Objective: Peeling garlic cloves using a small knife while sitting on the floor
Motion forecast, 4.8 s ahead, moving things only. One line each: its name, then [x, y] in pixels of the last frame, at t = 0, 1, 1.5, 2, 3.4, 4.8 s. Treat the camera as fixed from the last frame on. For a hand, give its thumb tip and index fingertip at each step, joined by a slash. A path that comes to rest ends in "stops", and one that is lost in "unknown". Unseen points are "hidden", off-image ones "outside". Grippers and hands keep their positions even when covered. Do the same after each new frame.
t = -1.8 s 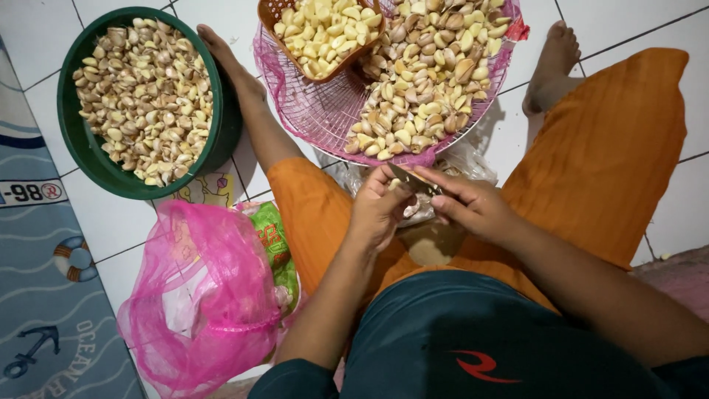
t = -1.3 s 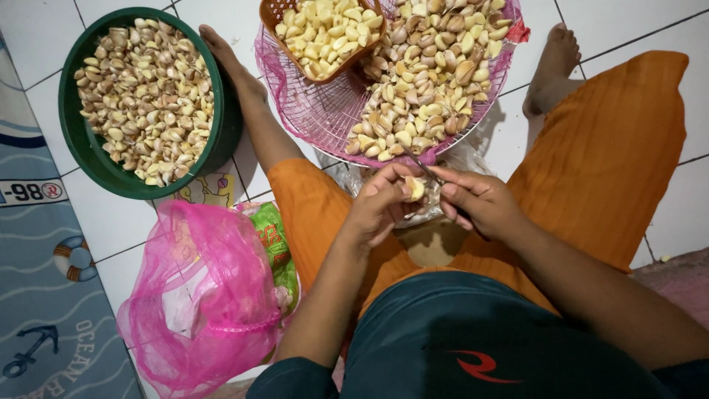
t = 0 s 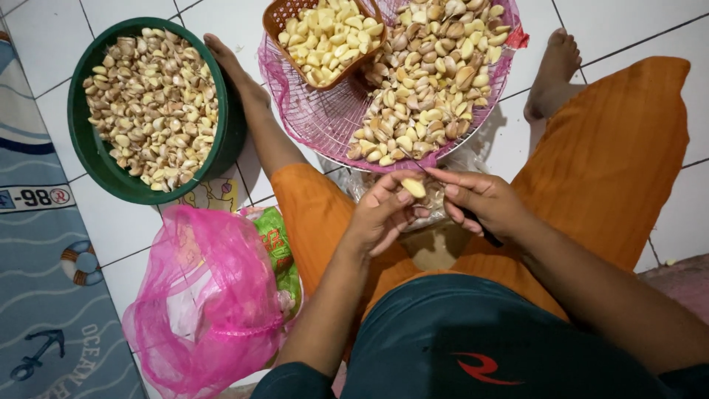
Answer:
small knife: [454, 203] [430, 200] [454, 201] [435, 199] [436, 180] [456, 193]
garlic clove: [413, 187] [404, 194] [416, 189] [321, 86] hidden hidden
left hand: [410, 195]/[417, 175] [421, 205]/[410, 179] [417, 194]/[412, 167] [302, 63]/[211, 51] [411, 170]/[414, 165] [419, 173]/[417, 157]
right hand: [450, 190]/[430, 169] [434, 210]/[423, 172] [451, 188]/[434, 172] [434, 206]/[419, 184] [443, 192]/[431, 157] [461, 178]/[451, 155]

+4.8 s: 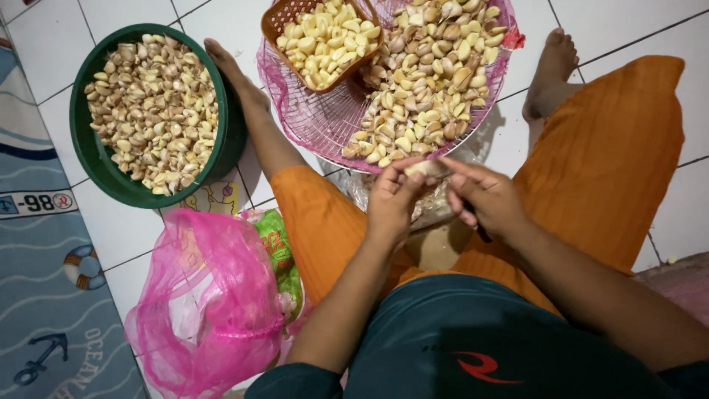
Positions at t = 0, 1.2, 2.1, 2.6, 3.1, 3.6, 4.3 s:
small knife: [454, 194] [441, 185] [437, 192] [432, 205] [425, 209] [425, 209] [424, 195]
garlic clove: [419, 170] [415, 183] [336, 140] hidden hidden hidden hidden
left hand: [417, 174]/[415, 158] [401, 182]/[410, 166] [336, 146]/[323, 130] [354, 146]/[355, 138] [371, 150]/[371, 151] [366, 151]/[362, 153] [402, 175]/[400, 173]
right hand: [459, 179]/[448, 156] [450, 187]/[436, 166] [443, 191]/[430, 171] [431, 214]/[418, 193] [427, 221]/[408, 204] [426, 219]/[408, 206] [435, 207]/[420, 171]

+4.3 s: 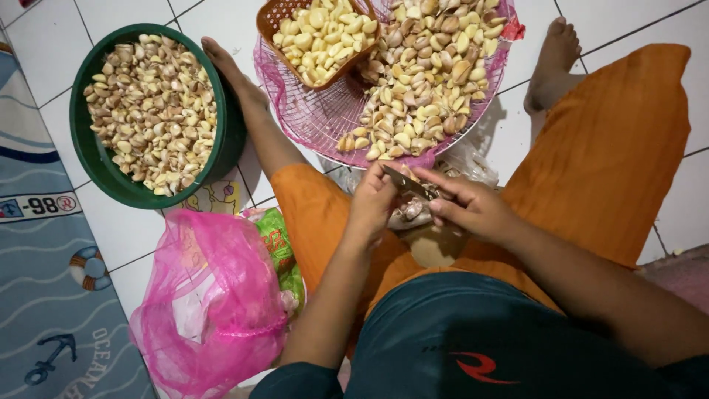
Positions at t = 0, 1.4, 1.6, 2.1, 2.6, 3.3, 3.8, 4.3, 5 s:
small knife: [423, 192] [426, 182] [452, 200] [436, 195] [455, 202] [439, 181] [447, 165] stops
garlic clove: [401, 174] [414, 184] [409, 175] [407, 187] [391, 197] hidden hidden hidden hidden
left hand: [401, 171]/[399, 170] [428, 187]/[417, 171] [404, 182]/[405, 166] [404, 194]/[391, 167] [389, 198]/[383, 157] [361, 145]/[355, 144] [357, 137]/[360, 133] [370, 141]/[365, 134] [370, 143]/[365, 138]
right hand: [435, 204]/[419, 167] [436, 189]/[422, 167] [449, 183]/[432, 164] [438, 194]/[417, 176] [450, 187]/[431, 163] [440, 190]/[426, 164] [455, 175]/[443, 150] stops

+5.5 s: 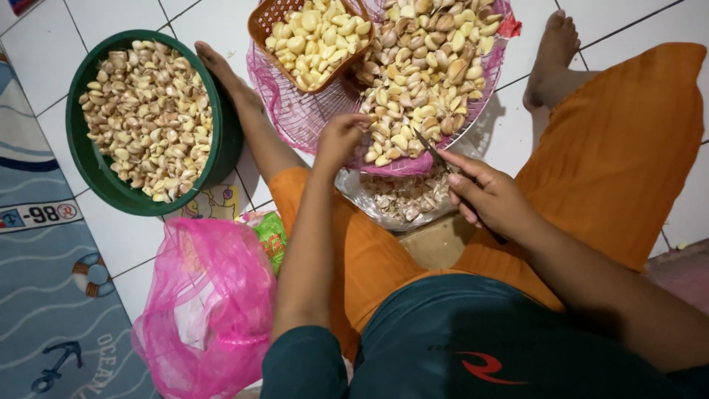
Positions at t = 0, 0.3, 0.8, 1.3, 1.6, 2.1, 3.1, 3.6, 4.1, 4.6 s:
small knife: [444, 165] [446, 165] [453, 158] [458, 157] [455, 156] [454, 157] [442, 164] [443, 165] [443, 168] [423, 190]
garlic clove: hidden hidden hidden hidden hidden hidden hidden hidden [382, 149] [408, 177]
left hand: [361, 138]/[374, 123] [384, 131]/[373, 124] [334, 60]/[324, 30] [396, 131]/[385, 122] [341, 97]/[331, 90] [381, 145]/[378, 140] [367, 147]/[359, 140] [375, 161]/[366, 147] [379, 158]/[384, 151] [404, 189]/[407, 166]
right hand: [453, 177]/[442, 151] [453, 178]/[442, 152] [458, 170]/[447, 139] [465, 170]/[454, 141] [463, 169]/[452, 139] [461, 171]/[450, 141] [450, 176]/[438, 149] [453, 177]/[441, 150] [452, 180]/[439, 148] [435, 199]/[416, 171]

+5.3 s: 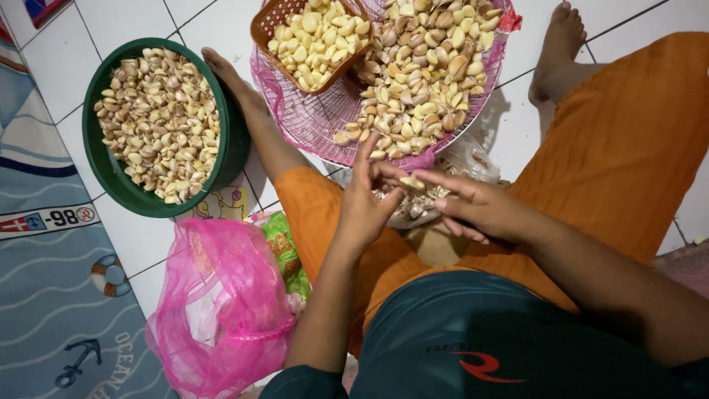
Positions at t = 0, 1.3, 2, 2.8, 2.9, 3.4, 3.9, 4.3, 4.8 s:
small knife: [432, 192] [420, 196] [430, 209] [435, 187] [442, 192] [435, 188] [430, 185] [422, 189] [425, 177]
garlic clove: hidden hidden hidden hidden hidden hidden [383, 147] [406, 169] [407, 170]
left hand: [405, 192]/[373, 130] [389, 171]/[405, 157] [374, 155]/[369, 154] [406, 183]/[403, 180] [396, 177]/[396, 176] [339, 134]/[333, 127] [388, 163]/[385, 143] [401, 177]/[397, 163] [405, 175]/[396, 168]
right hand: [441, 203]/[417, 172] [433, 207]/[413, 181] [433, 218]/[421, 203] [443, 190]/[419, 168] [445, 189]/[422, 165] [443, 198]/[427, 170] [440, 199]/[426, 158] [431, 204]/[414, 162] [434, 188]/[420, 161]

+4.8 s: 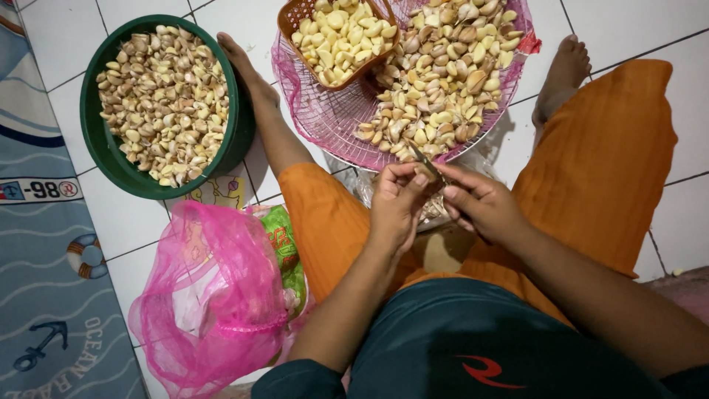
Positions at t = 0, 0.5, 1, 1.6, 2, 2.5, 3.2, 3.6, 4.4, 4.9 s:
small knife: [441, 180] [444, 184] [450, 194] [442, 195] [449, 200] [441, 210] [434, 185] [444, 178] [447, 190] [438, 201]
garlic clove: [423, 172] [425, 172] [419, 182] [414, 191] [363, 164] hidden hidden hidden hidden hidden
left hand: [421, 176]/[411, 169] [437, 184]/[426, 158] [420, 192]/[415, 171] [416, 201]/[407, 165] [365, 165]/[362, 148] [365, 136]/[361, 132] [421, 182]/[418, 176] [432, 176]/[424, 173] [406, 180]/[411, 163] [370, 152]/[377, 140]
right hand: [449, 191]/[438, 163] [455, 189]/[440, 167] [456, 194]/[435, 172] [450, 198]/[433, 176] [449, 205]/[428, 180] [438, 221]/[421, 188] [444, 198]/[434, 156] [452, 185]/[440, 159] [452, 190]/[432, 166] [442, 210]/[427, 183]

